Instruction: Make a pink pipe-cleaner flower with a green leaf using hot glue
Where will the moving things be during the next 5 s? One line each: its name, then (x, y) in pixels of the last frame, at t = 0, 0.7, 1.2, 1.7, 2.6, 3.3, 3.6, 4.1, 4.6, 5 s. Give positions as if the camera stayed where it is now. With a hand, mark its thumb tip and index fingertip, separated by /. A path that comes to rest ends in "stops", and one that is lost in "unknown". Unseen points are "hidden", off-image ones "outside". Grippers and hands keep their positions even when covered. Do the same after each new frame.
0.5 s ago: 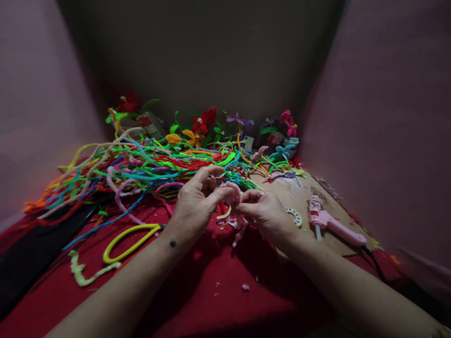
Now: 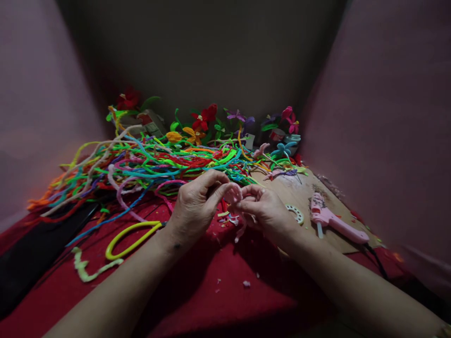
pink pipe-cleaner petal: (234, 195) (236, 197) (236, 198) (241, 194) (250, 193) (244, 193) (241, 195) (234, 199) stops
left hand: (230, 187)/(231, 188) (230, 192)/(234, 194) (231, 194)/(235, 196) (233, 194)/(235, 194) (237, 201)/(244, 197) (232, 195)/(240, 191) (234, 193)/(236, 197) (229, 192)/(230, 199) stops
right hand: (234, 205)/(240, 198) (241, 204)/(242, 199) (239, 207)/(246, 203) (243, 197)/(249, 199) (266, 200)/(260, 200) (255, 203)/(253, 203) (249, 203)/(249, 204) (243, 210)/(247, 208) stops

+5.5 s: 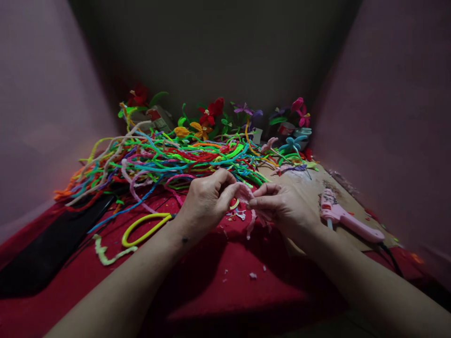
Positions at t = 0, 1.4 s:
pink pipe-cleaner petal: (244, 192) (243, 181)
left hand: (239, 186)/(239, 192) (251, 190)/(248, 201)

